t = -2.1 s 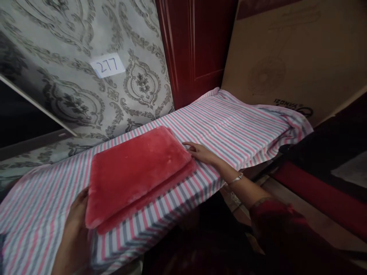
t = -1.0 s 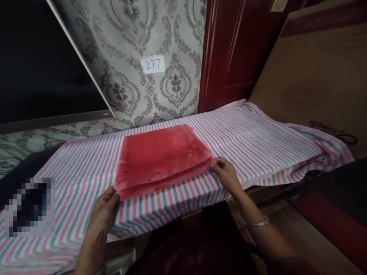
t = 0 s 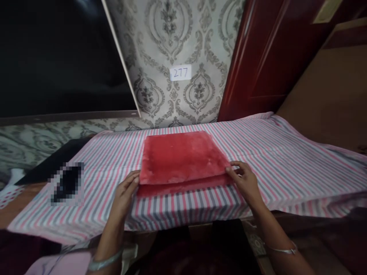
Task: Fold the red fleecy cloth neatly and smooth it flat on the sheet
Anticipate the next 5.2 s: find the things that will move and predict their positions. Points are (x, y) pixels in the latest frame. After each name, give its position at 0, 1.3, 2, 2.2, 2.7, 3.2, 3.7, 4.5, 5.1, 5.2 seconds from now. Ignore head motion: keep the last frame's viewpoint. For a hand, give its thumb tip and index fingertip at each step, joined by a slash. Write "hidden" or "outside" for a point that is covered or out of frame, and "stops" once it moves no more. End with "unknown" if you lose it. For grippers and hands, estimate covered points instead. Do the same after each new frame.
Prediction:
left hand: (141, 178)/(143, 176) (145, 170)/(143, 170) (151, 141)/(151, 138) (151, 137)/(148, 128) (151, 141)/(146, 134) (148, 167)/(143, 154) (148, 166)/(140, 153) (147, 181)/(142, 173) (141, 173)/(138, 172) (142, 176)/(139, 174)
right hand: (226, 167)/(229, 166) (228, 166)/(233, 175) (212, 143)/(210, 139) (208, 140)/(205, 133) (216, 147)/(215, 149) (223, 157)/(222, 160) (227, 163)/(227, 161) (225, 164)/(227, 168) (228, 165)/(231, 168) (228, 164)/(231, 167)

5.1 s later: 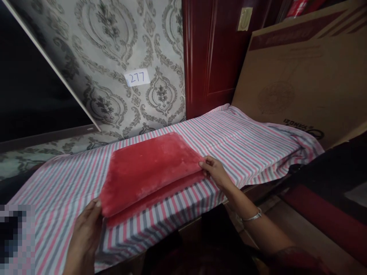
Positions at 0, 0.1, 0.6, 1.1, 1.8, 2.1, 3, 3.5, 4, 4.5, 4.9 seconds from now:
left hand: (107, 200)/(106, 198) (109, 203)/(107, 200) (111, 206)/(107, 198) (116, 174)/(112, 164) (142, 157)/(136, 152) (137, 156)/(129, 153) (141, 191)/(138, 176) (140, 191)/(137, 177) (132, 202)/(132, 185) (145, 195)/(142, 178) (141, 162)/(139, 154)
right hand: (198, 163)/(202, 165) (198, 162)/(202, 164) (198, 166)/(200, 160) (180, 147)/(177, 138) (161, 148)/(162, 143) (163, 147)/(164, 143) (182, 171)/(179, 161) (183, 171)/(179, 161) (186, 174)/(179, 163) (160, 145)/(161, 140) (161, 147)/(163, 142)

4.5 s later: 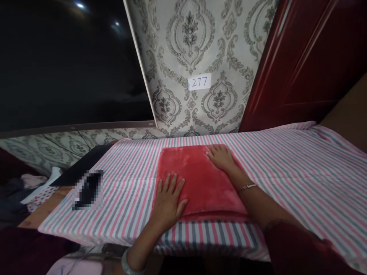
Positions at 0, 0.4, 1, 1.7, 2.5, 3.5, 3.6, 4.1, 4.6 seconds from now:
left hand: (184, 199)/(184, 180) (189, 166)/(187, 156) (186, 154)/(182, 149) (184, 154)/(182, 149) (185, 154)/(182, 148) (190, 173)/(188, 160) (191, 177)/(188, 163) (190, 178)/(188, 164) (172, 167)/(164, 156)
right hand: (207, 152)/(208, 145) (207, 153)/(208, 148) (208, 153)/(208, 150) (208, 153)/(209, 149) (205, 149)/(206, 148) (209, 168)/(210, 157) (209, 172)/(209, 159) (210, 180)/(210, 165) (230, 166)/(233, 155)

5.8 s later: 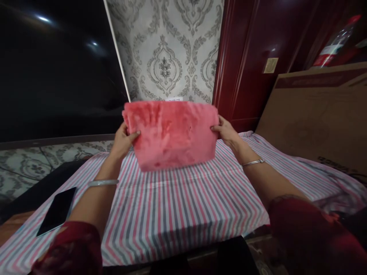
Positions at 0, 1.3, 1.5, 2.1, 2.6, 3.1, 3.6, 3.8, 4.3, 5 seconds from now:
red fleecy cloth: (171, 134) (177, 179) (178, 167) (179, 180) (180, 178) (179, 179) (184, 177) (183, 177) (184, 177) (179, 179)
left hand: (142, 132)/(136, 126) (152, 166)/(148, 162) (148, 161)/(144, 157) (154, 170)/(150, 161) (163, 176)/(161, 167) (154, 178)/(151, 170) (144, 204)/(141, 206) (148, 209)/(146, 211) (148, 206)/(147, 212) (142, 195)/(142, 200)
right hand: (210, 130)/(208, 119) (204, 163)/(202, 154) (206, 153)/(204, 144) (211, 163)/(209, 162) (212, 178)/(215, 180) (222, 187)/(219, 187) (222, 189)/(223, 192) (221, 191)/(223, 195) (225, 191)/(230, 198) (222, 186)/(224, 190)

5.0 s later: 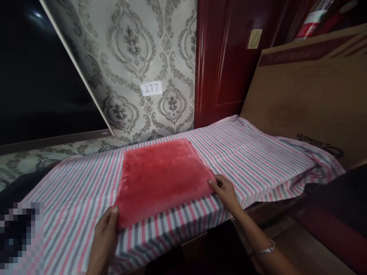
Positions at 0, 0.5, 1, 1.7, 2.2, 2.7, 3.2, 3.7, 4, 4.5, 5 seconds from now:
red fleecy cloth: (162, 180) (162, 180) (164, 180) (166, 179) (169, 183) (168, 181) (164, 179) stops
left hand: (119, 206)/(122, 210) (124, 183)/(126, 185) (123, 179)/(124, 181) (129, 154)/(129, 151) (133, 159)/(135, 156) (132, 155)/(134, 154) (127, 187)/(125, 178) (124, 197)/(120, 187) (121, 214)/(118, 208) (127, 229)/(124, 228) (120, 227)/(120, 225)
right hand: (210, 179)/(212, 183) (193, 156)/(193, 151) (194, 150)/(193, 153) (185, 138)/(185, 137) (185, 141)/(187, 139) (190, 145)/(190, 141) (198, 165)/(195, 156) (207, 171)/(205, 165) (214, 183)/(214, 178) (212, 188)/(212, 184) (216, 186)/(216, 188)

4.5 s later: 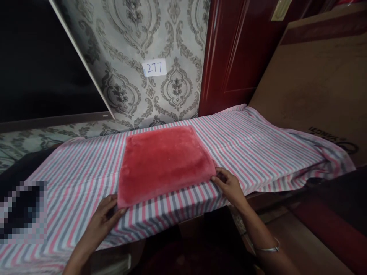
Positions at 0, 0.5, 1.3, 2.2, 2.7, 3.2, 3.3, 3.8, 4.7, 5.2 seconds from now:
left hand: (126, 207)/(124, 206) (121, 204)/(120, 203) (154, 155)/(147, 140) (153, 156)/(146, 147) (147, 147)/(138, 142) (153, 144)/(145, 137) (153, 143)/(145, 136) (153, 143)/(146, 137) (152, 139)/(147, 133) (159, 149)/(154, 141)
right hand: (212, 175)/(212, 171) (215, 173)/(215, 175) (173, 146)/(173, 132) (176, 150)/(176, 141) unknown

